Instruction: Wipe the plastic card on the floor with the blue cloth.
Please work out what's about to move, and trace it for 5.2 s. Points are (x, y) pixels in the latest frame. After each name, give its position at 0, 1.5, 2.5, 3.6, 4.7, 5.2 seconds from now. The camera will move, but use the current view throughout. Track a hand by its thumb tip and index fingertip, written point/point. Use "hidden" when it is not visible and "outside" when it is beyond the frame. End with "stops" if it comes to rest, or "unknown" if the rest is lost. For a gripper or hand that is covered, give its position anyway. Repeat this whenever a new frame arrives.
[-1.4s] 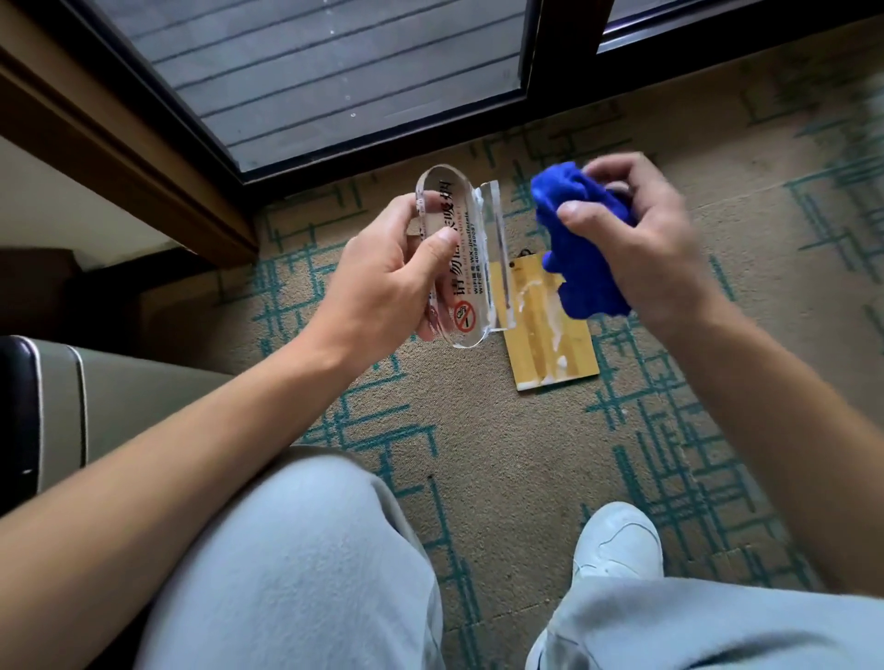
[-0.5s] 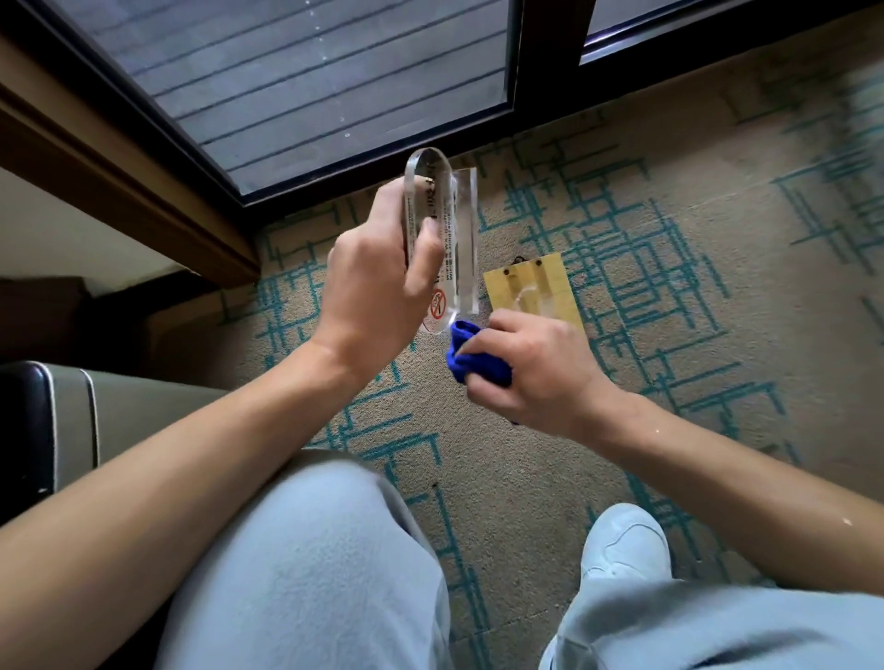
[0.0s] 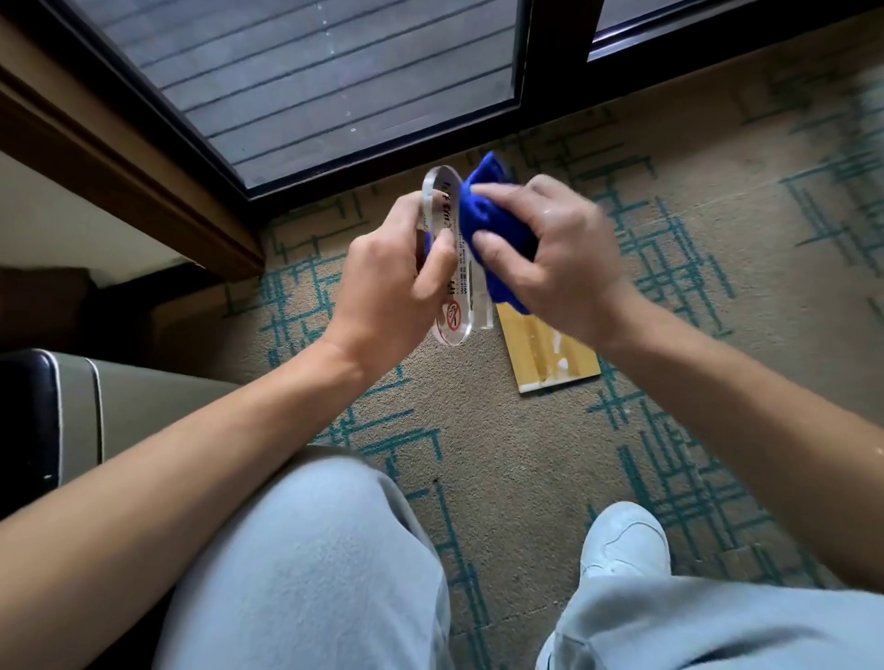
clear plastic no-smoking sign: (452, 257) (446, 264) (482, 296) (417, 251) (396, 225) (406, 261)
blue cloth: (495, 232) (548, 280) (534, 368) (475, 300) (513, 356) (458, 291)
left hand: (442, 227)/(445, 210) (418, 268)/(425, 266) (441, 286)/(450, 240) (408, 235)/(412, 237) (378, 211)/(383, 210) (394, 240)/(394, 248)
right hand: (477, 231)/(475, 188) (560, 229)/(534, 218) (502, 306)/(491, 309) (456, 307)/(461, 290) (496, 322)/(479, 318) (454, 318)/(451, 291)

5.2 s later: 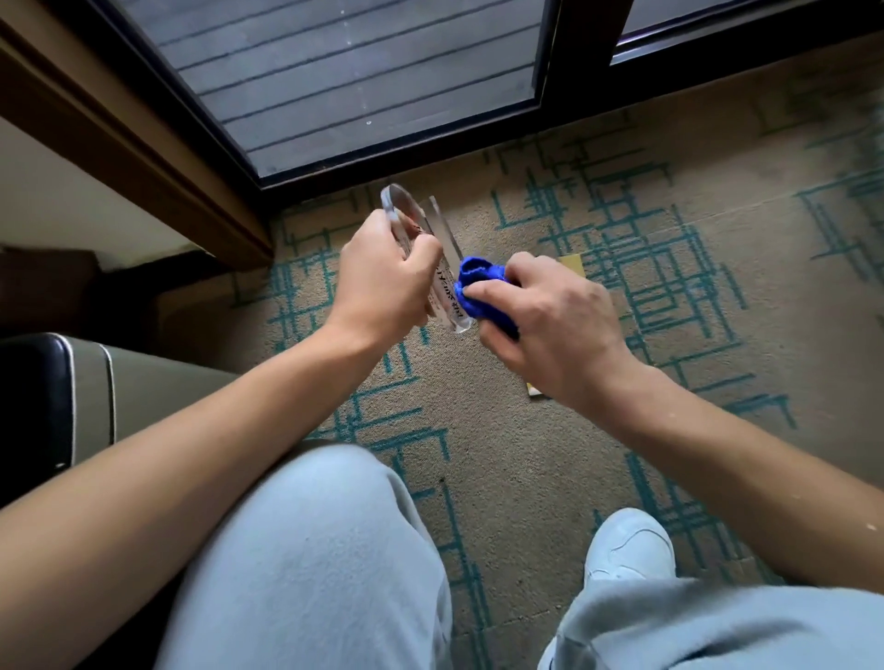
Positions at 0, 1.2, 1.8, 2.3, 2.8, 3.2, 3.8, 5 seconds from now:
clear plastic no-smoking sign: (434, 258) (473, 282) (459, 233) (474, 274) (481, 278) (484, 264) (471, 261) (501, 300)
blue cloth: (485, 292) (565, 215) (552, 326) (585, 262) (583, 319) (553, 306) (562, 304) (615, 291)
left hand: (424, 237)/(421, 245) (470, 280)/(471, 258) (444, 243)/(418, 243) (450, 274)/(450, 267) (455, 269)/(445, 265) (453, 252)/(431, 257) (454, 256)/(448, 262) (498, 262)/(465, 281)
right hand: (480, 319)/(477, 290) (550, 191)/(535, 158) (523, 267)/(508, 282) (579, 201)/(552, 206) (548, 248)/(549, 277) (544, 237)/(535, 262) (560, 255)/(548, 266) (586, 279)/(573, 267)

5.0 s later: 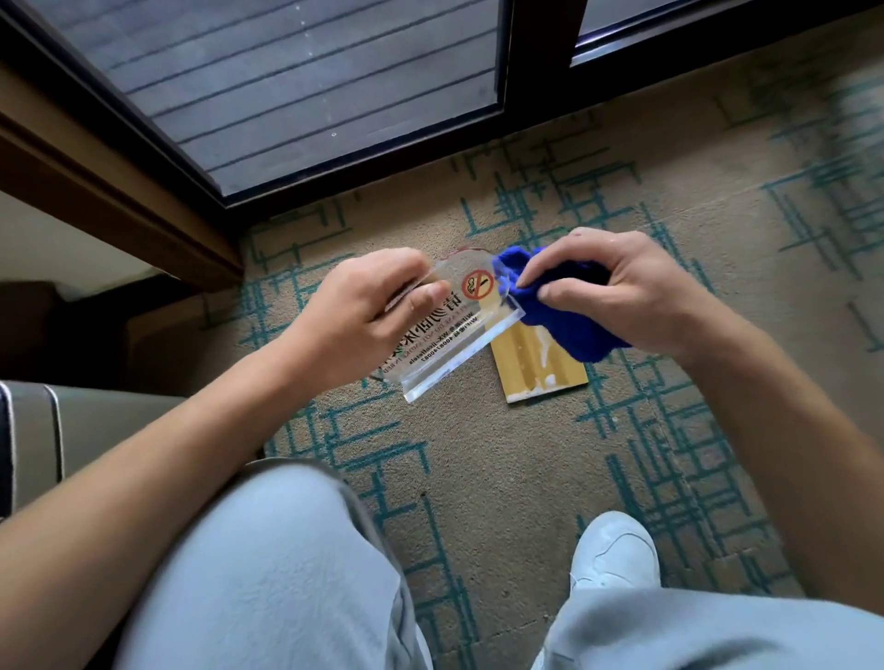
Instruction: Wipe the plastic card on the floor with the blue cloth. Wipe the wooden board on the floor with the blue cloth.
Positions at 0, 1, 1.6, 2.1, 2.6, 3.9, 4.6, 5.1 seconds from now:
clear plastic no-smoking sign: (445, 322) (400, 329) (409, 364) (421, 371) stops
blue cloth: (566, 304) (563, 365) (614, 352) (612, 364) (620, 344) (622, 270) (524, 218) (564, 336)
wooden clipboard: (536, 352) (536, 352) (536, 352) (536, 352) (536, 352) (533, 325) (522, 354) (513, 291)
left hand: (445, 281)/(416, 301) (407, 283)/(394, 313) (403, 345)/(393, 362) (417, 347)/(405, 365) (449, 294)/(426, 292) (492, 199)/(493, 234) (442, 182)/(469, 214) (408, 203)/(435, 217)
right hand: (537, 292)/(522, 281) (542, 347)/(523, 345) (610, 321)/(596, 306) (610, 341)/(599, 323) (623, 320)/(623, 290) (628, 249)/(636, 211) (531, 269)/(506, 222) (579, 386)/(540, 364)

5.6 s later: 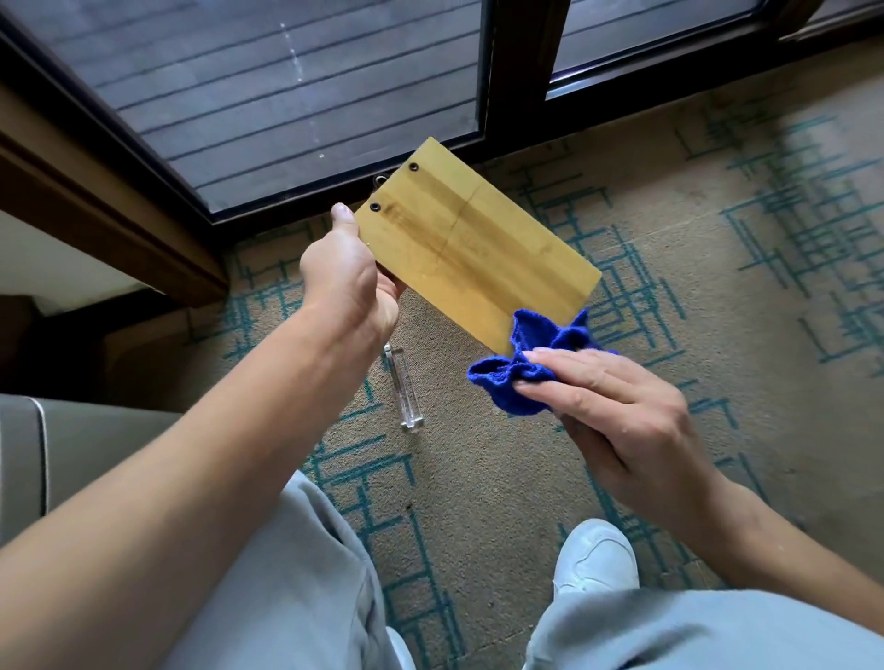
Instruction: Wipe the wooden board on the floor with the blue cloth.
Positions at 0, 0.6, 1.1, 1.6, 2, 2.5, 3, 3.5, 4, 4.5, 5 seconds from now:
blue cloth: (532, 359) (539, 335) (576, 359) (644, 361) (573, 276) (577, 291) (622, 265) (576, 302) (577, 322) (610, 365) (611, 411)
wooden clipboard: (477, 249) (482, 213) (514, 205) (540, 242) (506, 229) (504, 226) (529, 276) (494, 288) (496, 296) (478, 285) (487, 358)
left hand: (344, 210)/(366, 222) (357, 184)/(400, 192) (382, 185)/(431, 179) (440, 213)/(465, 200) (460, 221)/(469, 206) (446, 218)/(456, 194) (456, 251)/(477, 221) (460, 281)/(483, 233) (459, 300)/(495, 272) (459, 262)/(474, 229) (499, 306)/(498, 298)
right hand: (559, 394)/(526, 377) (545, 327)/(528, 300) (588, 288)/(572, 290) (631, 288)/(622, 286) (561, 258)/(568, 229) (577, 248)/(575, 229) (626, 228)/(627, 207) (576, 260)/(579, 239) (577, 272)/(577, 250) (615, 310)/(618, 299) (617, 359)/(621, 351)

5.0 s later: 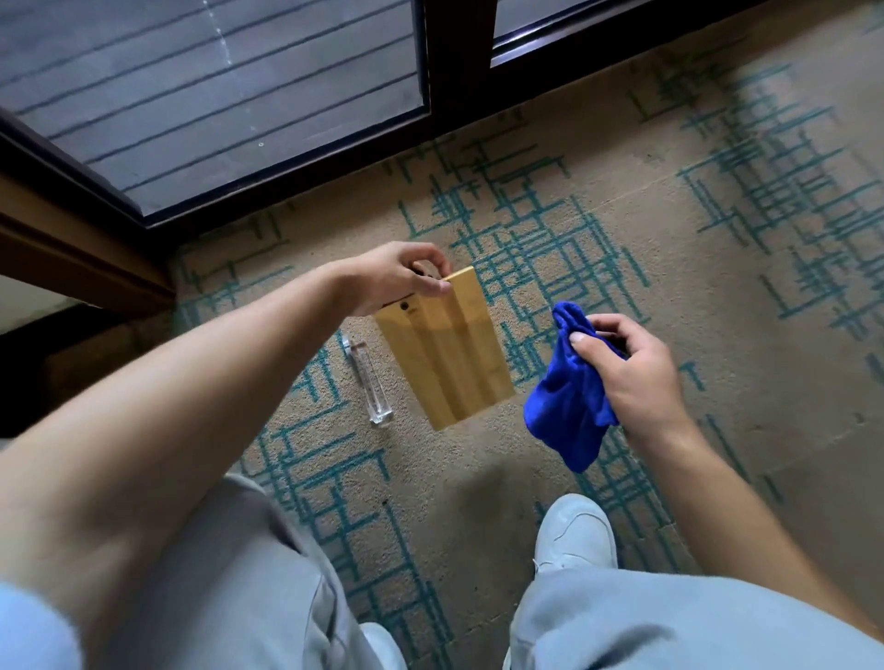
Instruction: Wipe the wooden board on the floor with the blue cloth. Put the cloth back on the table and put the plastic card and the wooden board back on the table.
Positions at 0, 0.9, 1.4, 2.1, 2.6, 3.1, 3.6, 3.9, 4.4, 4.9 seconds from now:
blue cloth: (570, 391) (565, 396) (559, 343) (357, 287) hidden hidden hidden hidden hidden hidden
wooden clipboard: (445, 347) (459, 383) (450, 375) stops
left hand: (451, 292)/(450, 283) (466, 318)/(467, 313) (491, 282)/(485, 264) (337, 263)/(332, 279) unknown
right hand: (573, 337)/(576, 328) (560, 354)/(563, 345) (575, 306)/(572, 296) (399, 280)/(408, 252) unknown

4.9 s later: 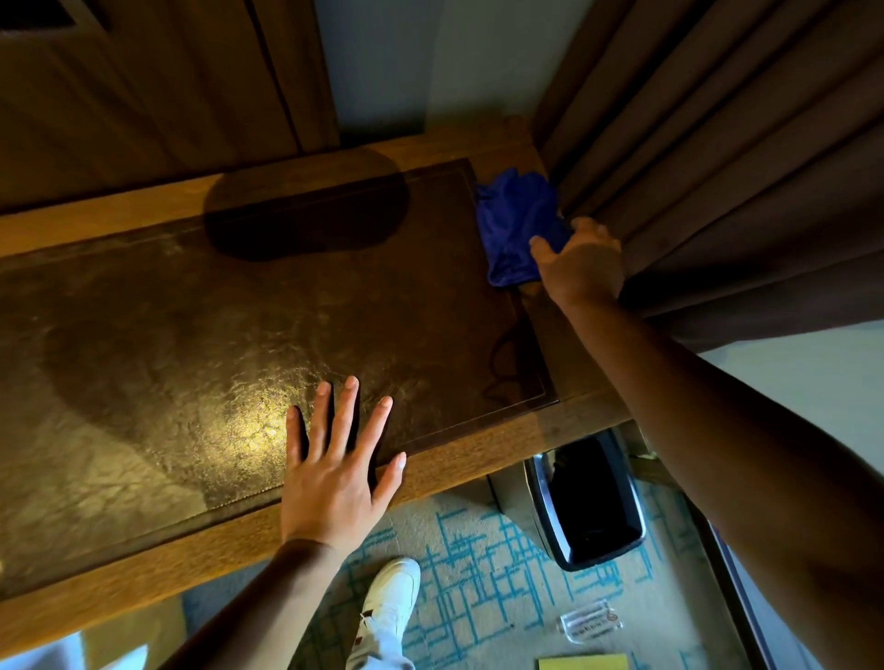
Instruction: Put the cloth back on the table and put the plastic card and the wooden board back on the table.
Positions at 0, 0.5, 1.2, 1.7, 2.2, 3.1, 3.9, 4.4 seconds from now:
clear plastic no-smoking sign: (590, 622) (590, 622) (590, 622) (590, 622) (590, 622) (639, 663) outside outside
blue cloth: (518, 225) (519, 231) (539, 246) stops
wooden clipboard: (583, 663) (583, 663) (583, 663) (583, 663) (583, 663) outside outside (566, 639)
left hand: (396, 456)/(378, 401) (396, 457)/(378, 401) (541, 554)/(529, 548) outside/(622, 644) (588, 649)/(598, 616) (649, 652)/(660, 650) outside outside
right hand: (537, 237)/(573, 227) (540, 251)/(561, 217) (784, 560)/(778, 577) outside outside outside outside outside/(728, 566)

